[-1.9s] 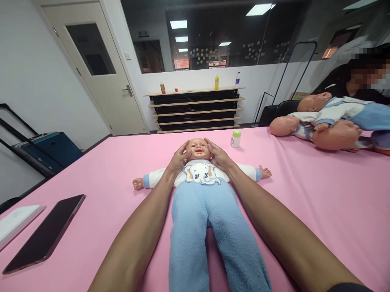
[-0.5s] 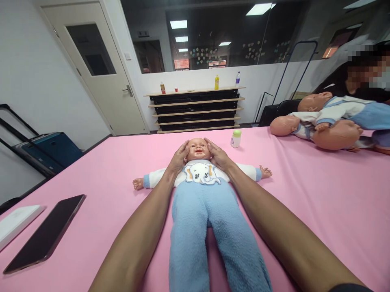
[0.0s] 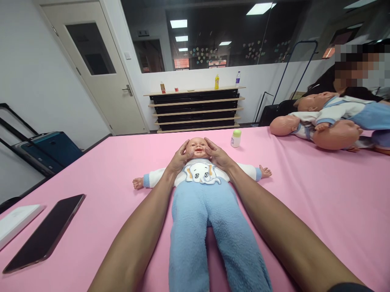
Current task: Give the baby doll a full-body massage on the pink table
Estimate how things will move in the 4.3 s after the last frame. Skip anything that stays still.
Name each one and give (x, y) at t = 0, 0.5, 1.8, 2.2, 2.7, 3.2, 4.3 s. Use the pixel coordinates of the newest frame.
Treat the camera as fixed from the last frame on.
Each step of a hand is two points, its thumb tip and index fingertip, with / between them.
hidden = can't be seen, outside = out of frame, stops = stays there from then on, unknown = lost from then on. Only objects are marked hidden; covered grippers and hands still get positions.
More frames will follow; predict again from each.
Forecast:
right hand: (206, 148)/(205, 138) (202, 156)/(206, 138) (201, 157)/(206, 138) (208, 145)/(206, 138) (205, 151)/(206, 138) (201, 155)/(206, 137) (208, 145)/(206, 138)

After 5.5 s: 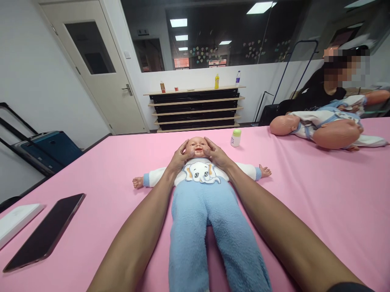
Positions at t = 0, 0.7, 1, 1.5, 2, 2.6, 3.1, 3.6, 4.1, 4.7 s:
left hand: (194, 152)/(189, 140) (194, 151)/(189, 140) (195, 151)/(189, 139) (191, 147)/(189, 140) (195, 152)/(189, 140) (197, 154)/(189, 139) (190, 145)/(189, 139) (193, 149)/(189, 140) (197, 154)/(189, 139) (194, 150)/(189, 139)

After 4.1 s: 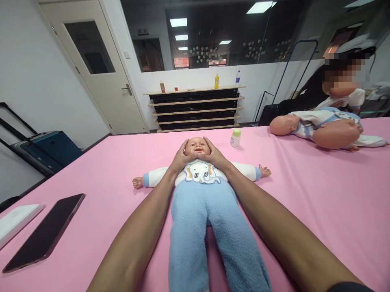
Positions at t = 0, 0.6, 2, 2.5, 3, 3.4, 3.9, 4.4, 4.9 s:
left hand: (197, 154)/(189, 139) (194, 150)/(189, 139) (195, 151)/(189, 139) (192, 148)/(189, 140) (196, 152)/(189, 139) (193, 149)/(189, 140) (196, 153)/(189, 139) (189, 146)/(188, 140) (195, 152)/(189, 140)
right hand: (201, 155)/(206, 137) (202, 152)/(206, 137) (203, 150)/(205, 137) (207, 145)/(205, 137) (201, 154)/(206, 137) (206, 145)/(205, 137) (201, 155)/(206, 137) (208, 143)/(206, 137) (203, 151)/(206, 137)

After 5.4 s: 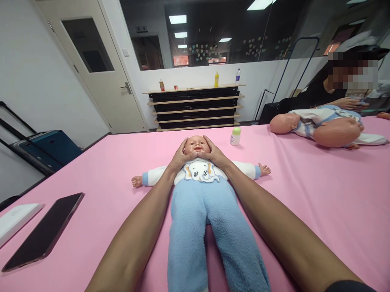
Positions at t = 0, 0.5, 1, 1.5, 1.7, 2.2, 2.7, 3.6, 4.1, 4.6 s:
left hand: (196, 153)/(188, 138) (191, 146)/(189, 138) (191, 147)/(189, 138) (194, 151)/(188, 139) (192, 148)/(189, 138) (196, 152)/(188, 138) (196, 152)/(189, 138) (195, 152)/(188, 137) (192, 146)/(189, 137) (193, 149)/(189, 138)
right hand: (201, 153)/(206, 136) (206, 145)/(205, 136) (206, 145)/(205, 136) (203, 151)/(206, 136) (206, 144)/(205, 136) (202, 153)/(206, 136) (203, 149)/(206, 135) (201, 151)/(206, 135) (206, 144)/(205, 135) (205, 147)/(205, 136)

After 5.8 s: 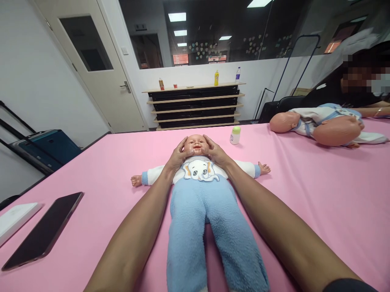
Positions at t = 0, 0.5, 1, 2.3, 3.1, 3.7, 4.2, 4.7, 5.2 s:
left hand: (194, 151)/(188, 138) (196, 152)/(188, 137) (196, 151)/(188, 137) (194, 149)/(189, 137) (190, 145)/(188, 137) (190, 144)/(188, 138) (194, 151)/(188, 137) stops
right hand: (203, 148)/(205, 135) (201, 152)/(206, 135) (201, 151)/(205, 135) (203, 147)/(205, 135) (207, 141)/(205, 135) (207, 141)/(205, 135) (203, 148)/(205, 135) stops

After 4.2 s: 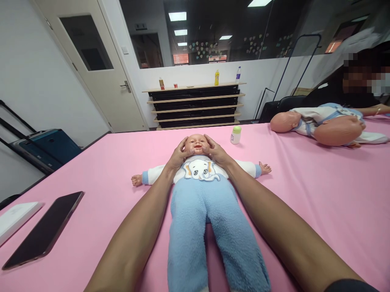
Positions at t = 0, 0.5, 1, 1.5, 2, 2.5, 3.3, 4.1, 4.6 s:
right hand: (204, 147)/(205, 135) (202, 151)/(206, 134) (202, 149)/(206, 134) (208, 140)/(205, 134) (202, 149)/(206, 135) (201, 151)/(206, 134) (202, 150)/(206, 135) (205, 146)/(205, 135) (202, 152)/(207, 135)

